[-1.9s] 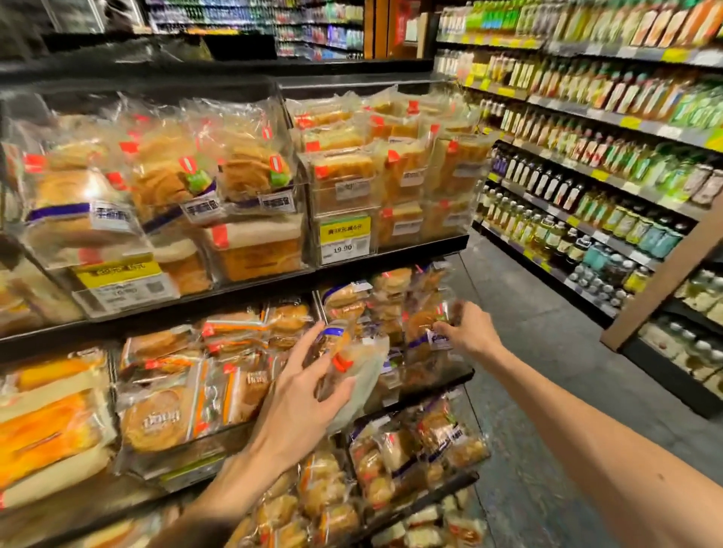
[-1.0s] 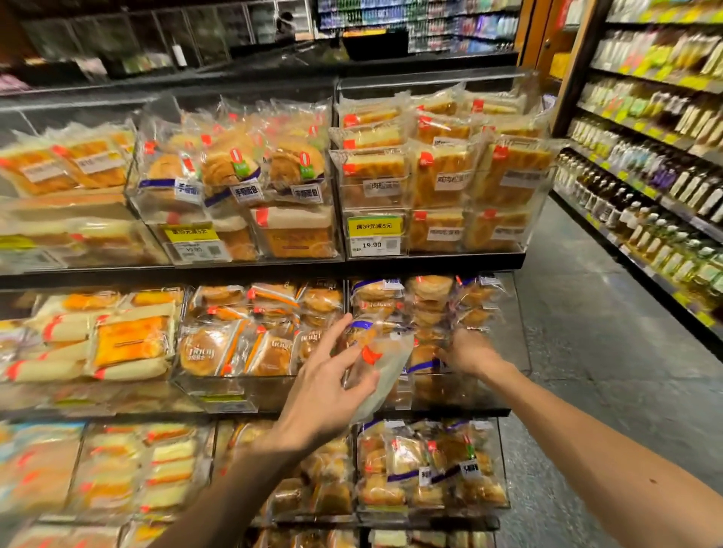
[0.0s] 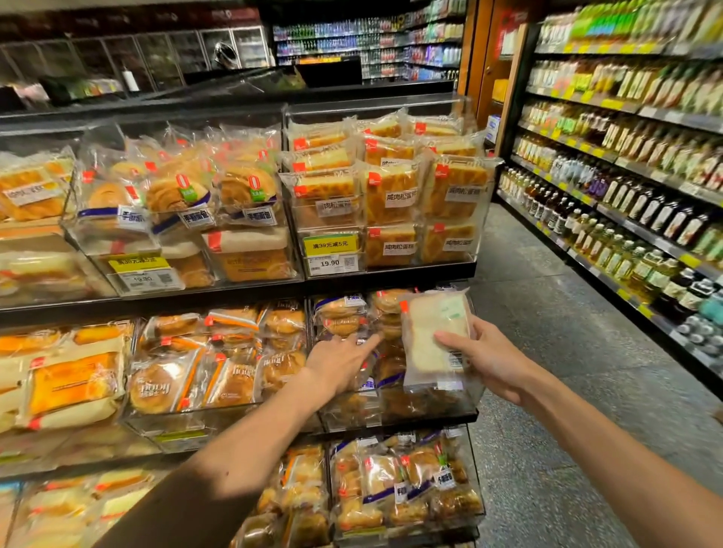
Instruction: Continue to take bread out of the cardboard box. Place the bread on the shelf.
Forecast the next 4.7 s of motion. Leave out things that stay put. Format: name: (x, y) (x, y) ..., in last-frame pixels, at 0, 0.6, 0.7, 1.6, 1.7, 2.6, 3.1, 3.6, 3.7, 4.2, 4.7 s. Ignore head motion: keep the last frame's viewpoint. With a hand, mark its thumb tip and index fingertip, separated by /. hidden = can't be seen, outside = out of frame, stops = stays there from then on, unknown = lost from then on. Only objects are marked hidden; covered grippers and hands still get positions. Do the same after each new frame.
purple-label sandwich bread pack: (436, 338) (425, 346) (419, 349) outside outside outside outside outside outside outside outside
left hand: (350, 362)/(379, 327) (336, 390)/(345, 381) (347, 390)/(358, 363) outside outside outside outside outside outside outside unknown
right hand: (435, 336)/(431, 320) (425, 346)/(421, 334) (419, 349)/(414, 340) outside outside outside outside outside outside outside unknown

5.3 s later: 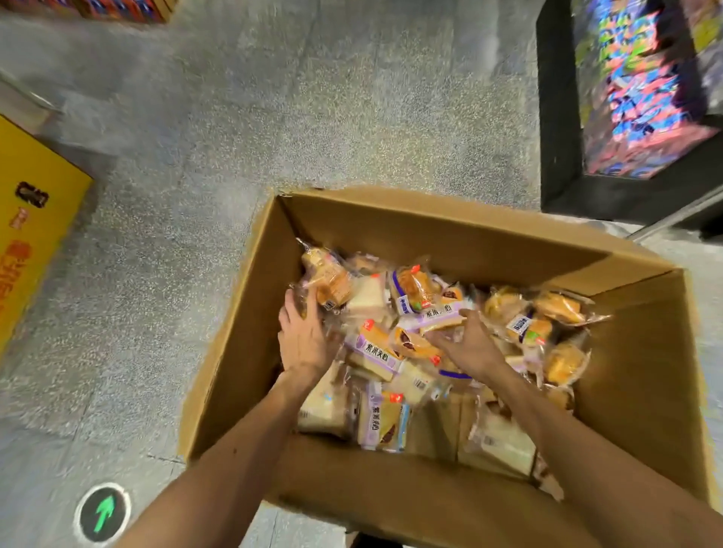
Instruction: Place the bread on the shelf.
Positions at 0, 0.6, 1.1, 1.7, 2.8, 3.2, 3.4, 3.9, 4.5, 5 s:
round bread in clear wrapper with blue stripe: (413, 289) (409, 285) (426, 324) (647, 451) hidden hidden hidden hidden hidden hidden
golden bread in clear wrapper with blue stripe: (330, 281) (335, 281) (332, 287) (501, 330) hidden hidden hidden hidden hidden hidden
left hand: (342, 328)/(310, 286) (346, 312)/(320, 260) (341, 319)/(318, 267) (527, 417)/(491, 329) unknown
right hand: (419, 332)/(455, 313) (393, 303)/(423, 281) (405, 342)/(436, 318) (608, 451)/(632, 420) unknown

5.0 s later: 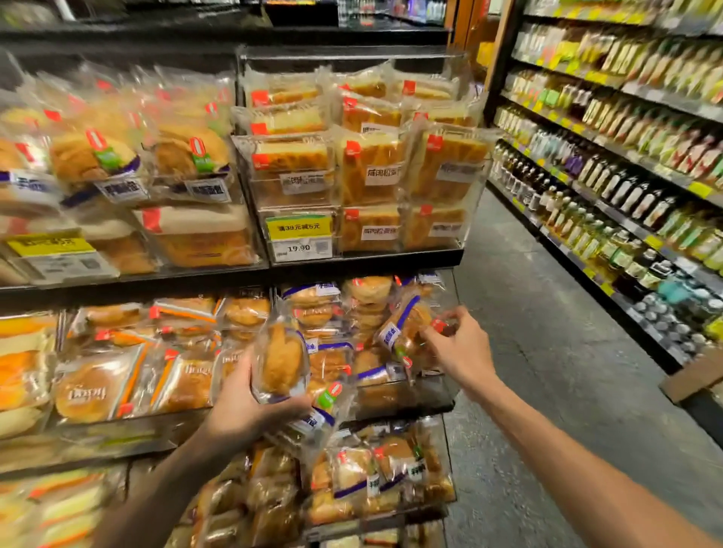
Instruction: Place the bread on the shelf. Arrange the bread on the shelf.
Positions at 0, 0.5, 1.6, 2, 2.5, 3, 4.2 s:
round bread in clear wrapper with blue stripe: (413, 328) (435, 346) (414, 354) (422, 355) hidden hidden hidden
golden bread in clear wrapper with blue stripe: (280, 360) (344, 355) (306, 354) (293, 347) (298, 325) (305, 338) (327, 347)
round bread in clear wrapper with blue stripe and green tag: (315, 412) (395, 405) (350, 408) (341, 390) (373, 362) (393, 343) (407, 345)
left hand: (321, 412)/(277, 336) (385, 405)/(341, 336) (348, 404)/(301, 336) (351, 395)/(294, 336) (330, 354)/(305, 317) (306, 336)/(318, 340) (323, 362)/(334, 308)
right hand: (420, 324)/(435, 325) (449, 342)/(446, 338) (424, 363)/(424, 353) (402, 347)/(411, 350) (389, 368)/(384, 337) (405, 349)/(402, 316) (419, 341)/(431, 316)

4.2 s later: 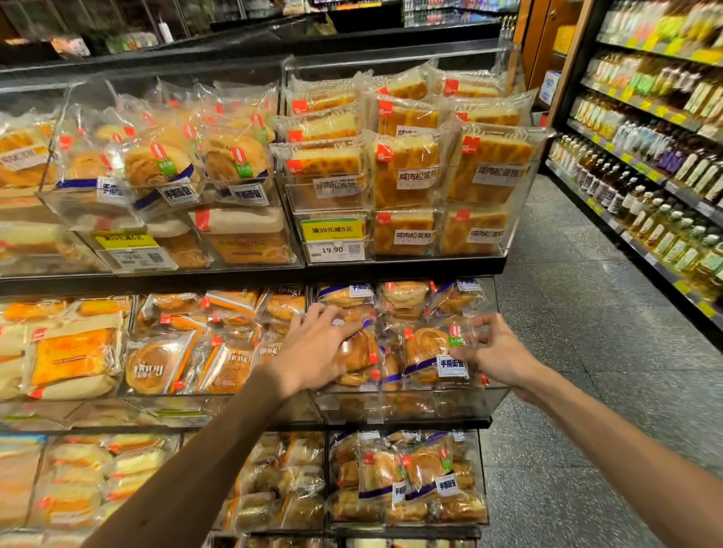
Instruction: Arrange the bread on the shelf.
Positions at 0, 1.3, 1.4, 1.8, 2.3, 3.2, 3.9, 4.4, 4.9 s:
golden bread in clear wrapper with blue stripe: (354, 348) (340, 359) (340, 359) hidden hidden hidden hidden hidden hidden
round bread in clear wrapper with blue stripe and green tag: (435, 355) (402, 368) (402, 368) hidden hidden hidden hidden hidden hidden
left hand: (349, 362)/(364, 311) (367, 333)/(371, 320) (304, 307)/(307, 297) outside unknown
right hand: (449, 353)/(465, 327) (396, 339)/(409, 319) (337, 319)/(350, 288) outside unknown

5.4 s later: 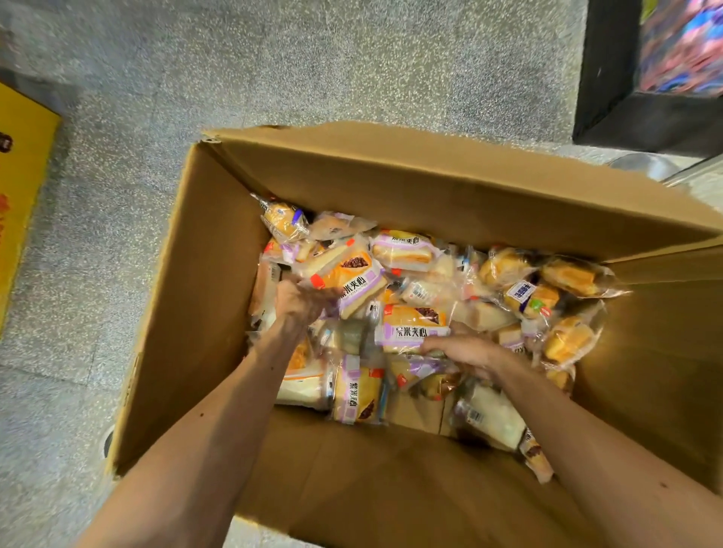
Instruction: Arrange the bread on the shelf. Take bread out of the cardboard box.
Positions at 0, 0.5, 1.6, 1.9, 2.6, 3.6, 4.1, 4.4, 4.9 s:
purple-label sandwich bread pack: (412, 327) (457, 366) hidden hidden hidden hidden hidden hidden hidden
purple-label sandwich bread pack: (348, 279) (356, 307) hidden hidden hidden hidden hidden hidden hidden
left hand: (339, 293)/(318, 289) (340, 321)/(326, 301) unknown
right hand: (418, 352)/(418, 341) (452, 398)/(453, 388) unknown

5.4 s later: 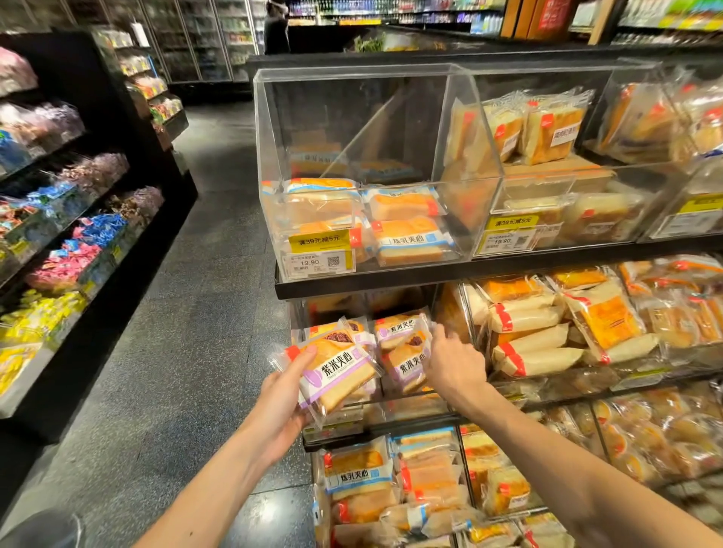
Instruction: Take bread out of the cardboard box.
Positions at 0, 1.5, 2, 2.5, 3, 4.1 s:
purple-label sandwich bread pack: (408, 362) hidden hidden hidden (432, 363) hidden
purple-label sandwich bread pack: (333, 371) (430, 342) (436, 343) (422, 338) (346, 376) hidden
purple-label sandwich bread pack: (339, 401) (341, 340) (342, 336) (335, 327) (335, 327) hidden
left hand: (322, 353)/(326, 358) (337, 346)/(344, 335) (369, 345)/(359, 323) (377, 328)/(370, 319) (307, 358)/(318, 348) outside
right hand: (430, 351)/(438, 330) (435, 346)/(443, 333) (440, 347)/(447, 335) (423, 343)/(435, 329) (363, 365)/(369, 380) outside

